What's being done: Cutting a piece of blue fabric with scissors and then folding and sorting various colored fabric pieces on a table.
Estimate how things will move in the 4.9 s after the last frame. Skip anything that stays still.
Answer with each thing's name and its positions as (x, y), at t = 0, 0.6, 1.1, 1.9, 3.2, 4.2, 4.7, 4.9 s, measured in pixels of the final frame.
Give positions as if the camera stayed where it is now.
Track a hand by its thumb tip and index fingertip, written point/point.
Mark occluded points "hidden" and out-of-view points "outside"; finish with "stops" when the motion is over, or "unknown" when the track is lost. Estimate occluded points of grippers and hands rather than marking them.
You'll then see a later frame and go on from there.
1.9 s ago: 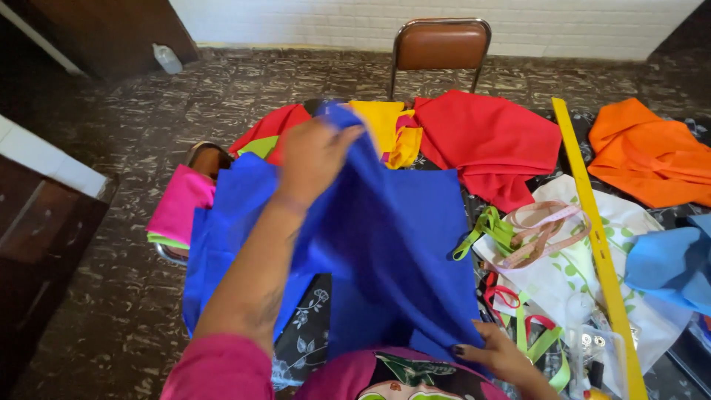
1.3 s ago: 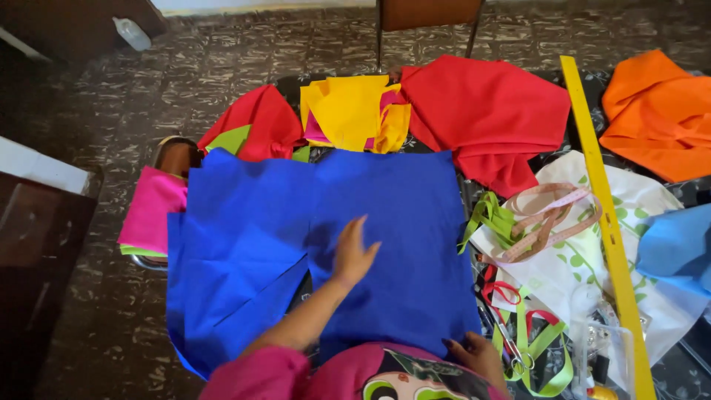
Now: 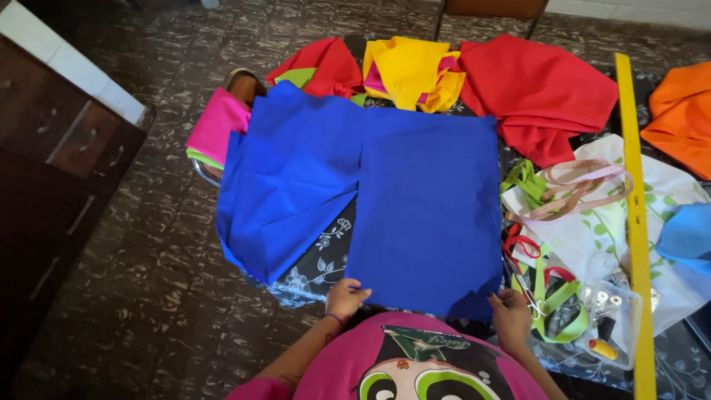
smaller royal blue fabric piece: (427, 211) (425, 212) (418, 220) (424, 205) (497, 230) (506, 236) (512, 240) (512, 240)
orange fabric piece: (682, 117) (682, 117) (682, 117) (682, 117) (682, 117) (588, 154) (325, 228) (272, 227)
left hand: (370, 289)/(360, 285) (363, 287)/(356, 297) (339, 248)/(328, 265) (366, 231)/(351, 228) (474, 212)/(466, 198) (537, 157)/(527, 124) (464, 119)/(464, 68) (411, 127)/(410, 72)
right hand: (491, 293)/(498, 295) (487, 298)/(490, 302) (513, 286)/(505, 265) (465, 260)/(491, 265) (595, 234)/(608, 222) (665, 239)/(614, 226) (524, 203)/(608, 169) (440, 291)/(434, 274)

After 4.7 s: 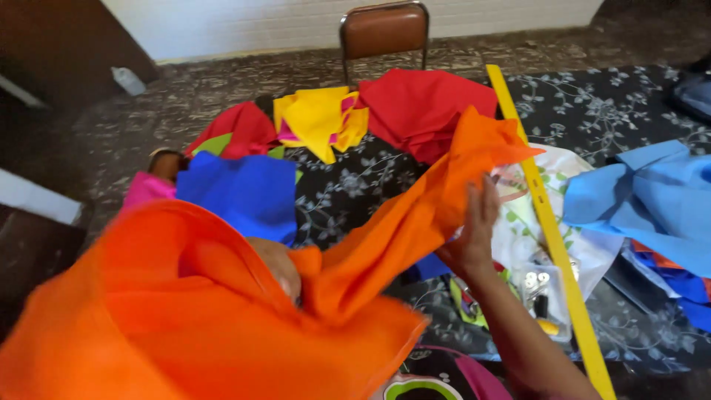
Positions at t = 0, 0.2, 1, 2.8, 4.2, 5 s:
orange fabric piece: (244, 300) (190, 308) (316, 295) (333, 233) hidden (346, 258)
left hand: (336, 172)/(320, 131) (285, 192)/(266, 148) (264, 359)/(274, 353) outside unknown
right hand: (420, 227)/(469, 185) (364, 333)/(353, 318) (373, 315)/(357, 301) (485, 106)/(497, 68) unknown

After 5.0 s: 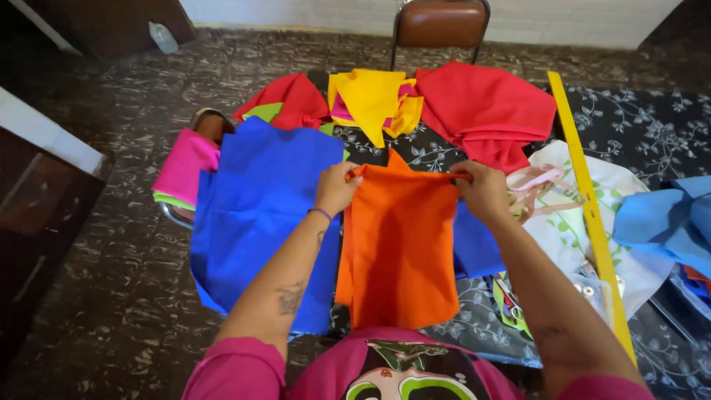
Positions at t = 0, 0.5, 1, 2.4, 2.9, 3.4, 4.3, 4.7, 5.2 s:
smaller royal blue fabric piece: (475, 244) (471, 240) (429, 209) hidden hidden hidden hidden hidden hidden
orange fabric piece: (400, 244) (393, 241) (393, 241) (393, 257) (388, 252) (464, 266) (657, 140) stops
larger royal blue fabric piece: (264, 217) (264, 217) (264, 217) (264, 217) (264, 217) (264, 217) (264, 217) (264, 217) (299, 212)
left hand: (361, 180)/(359, 167) (355, 260)/(332, 247) (367, 294)/(333, 260) (364, 283)/(330, 261) (360, 265)/(382, 270) (457, 273)/(462, 259) (432, 241)/(423, 240) (344, 264)/(317, 239) (378, 252)/(382, 234)
right hand: (457, 184)/(453, 173) (485, 253)/(503, 240) (431, 242)/(432, 245) (419, 268)/(435, 257) (407, 275)/(405, 257) (484, 303)/(473, 261) (649, 162)/(645, 173) (626, 239)/(618, 228) (456, 287)/(457, 272)

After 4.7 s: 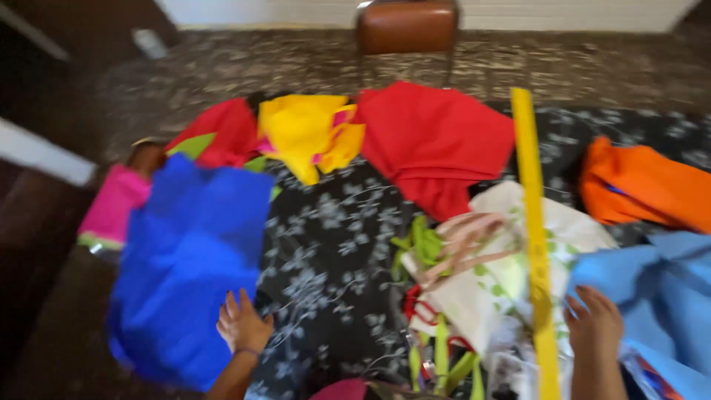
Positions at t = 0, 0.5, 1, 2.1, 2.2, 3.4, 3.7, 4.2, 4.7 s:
larger royal blue fabric piece: (191, 267) (208, 270) (264, 296) (245, 336) (240, 340) outside outside outside (188, 328)
left hand: (271, 315)/(243, 289) (300, 308)/(307, 287) (237, 380)/(231, 341) (115, 289)/(114, 287) (117, 287)/(113, 286) outside (159, 348)/(156, 338) (201, 343)/(188, 322) (80, 253)/(53, 250)
right hand: (587, 301)/(581, 286) (379, 352)/(387, 330) (379, 336)/(385, 341) (381, 371)/(389, 350) (367, 379)/(378, 349) unknown

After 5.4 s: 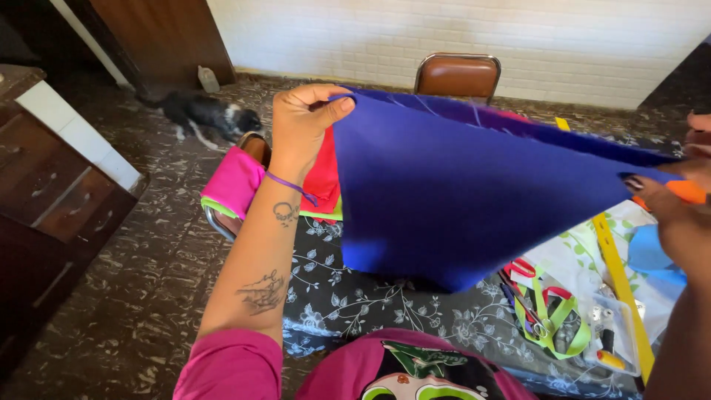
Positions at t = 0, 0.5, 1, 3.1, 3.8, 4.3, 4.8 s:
larger royal blue fabric piece: (455, 189) (469, 212) (450, 214) (411, 209) (403, 241) (385, 239) (385, 239)
left hand: (355, 103)/(348, 93) (359, 113)/(343, 102) (357, 116)/(343, 109) (173, 65)/(157, 64) (288, 142)/(284, 142) (292, 225)/(275, 215) (356, 325)/(353, 296)

